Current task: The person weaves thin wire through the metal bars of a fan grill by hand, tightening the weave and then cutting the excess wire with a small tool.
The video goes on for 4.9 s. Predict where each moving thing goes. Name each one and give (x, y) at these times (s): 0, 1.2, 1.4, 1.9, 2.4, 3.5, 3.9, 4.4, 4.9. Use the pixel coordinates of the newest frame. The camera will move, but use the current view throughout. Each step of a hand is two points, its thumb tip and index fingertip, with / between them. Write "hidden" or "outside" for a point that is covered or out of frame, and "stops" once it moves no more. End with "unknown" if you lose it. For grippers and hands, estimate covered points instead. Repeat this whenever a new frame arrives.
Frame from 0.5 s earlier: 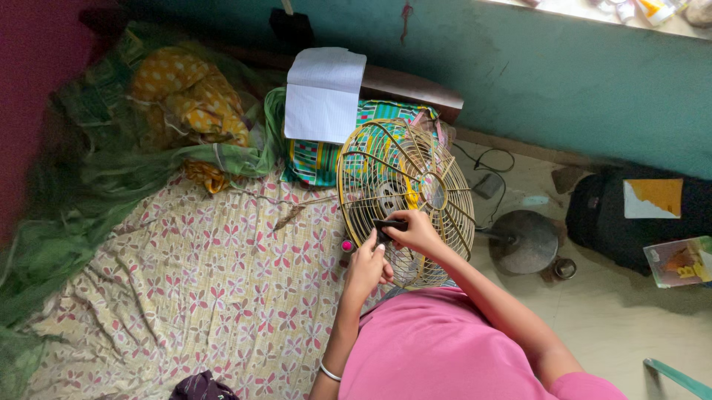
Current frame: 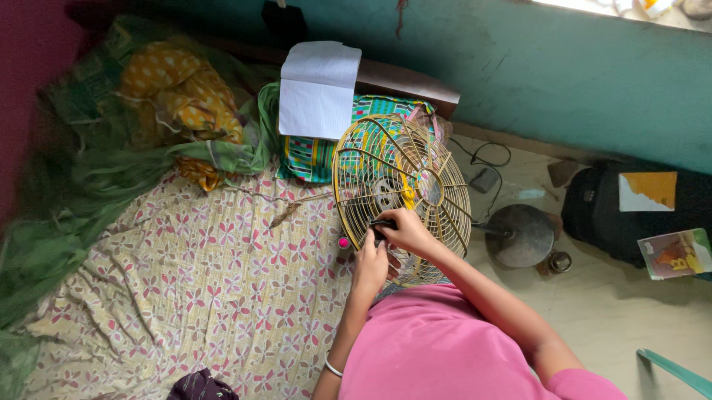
left hand: (382, 242)/(371, 225) (366, 234)/(363, 230) (367, 233)/(364, 228) (368, 236)/(363, 223) (361, 225)/(357, 213) (367, 227)/(360, 228) (357, 220)/(345, 213) (361, 234)/(355, 221) (355, 233)/(347, 227)
right hand: (380, 229)/(377, 222) (372, 231)/(374, 222) (375, 229)/(374, 220) (372, 232)/(373, 220) (373, 228)/(375, 221) (377, 225)/(379, 219) (375, 219)/(374, 221) (387, 218)/(383, 217) (389, 217)/(391, 217)

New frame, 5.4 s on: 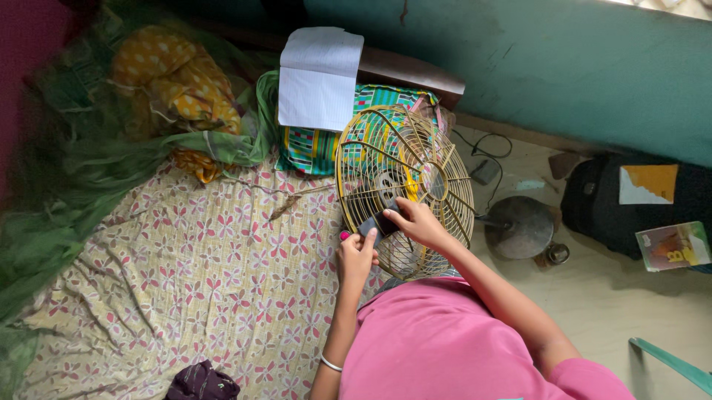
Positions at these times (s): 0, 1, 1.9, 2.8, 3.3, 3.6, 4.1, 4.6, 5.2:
small flat black piece: (380, 224) (376, 228) (377, 231) (370, 215) (357, 190) (367, 208) (373, 225) (366, 201) (371, 219)
left hand: (373, 230)/(372, 248) (369, 229)/(375, 243) (371, 226)/(368, 241) (370, 217)/(368, 230) (359, 190)/(356, 203) (367, 211)/(364, 222) (369, 224)/(366, 236) (360, 196)/(356, 206) (370, 219)/(363, 231)
right hand: (387, 212)/(401, 216) (385, 227)/(400, 231) (376, 253)/(388, 228) (378, 224)/(379, 219) (365, 197)/(369, 195) (372, 215)/(377, 213) (383, 238)/(377, 220) (370, 206)/(366, 195) (380, 229)/(371, 217)

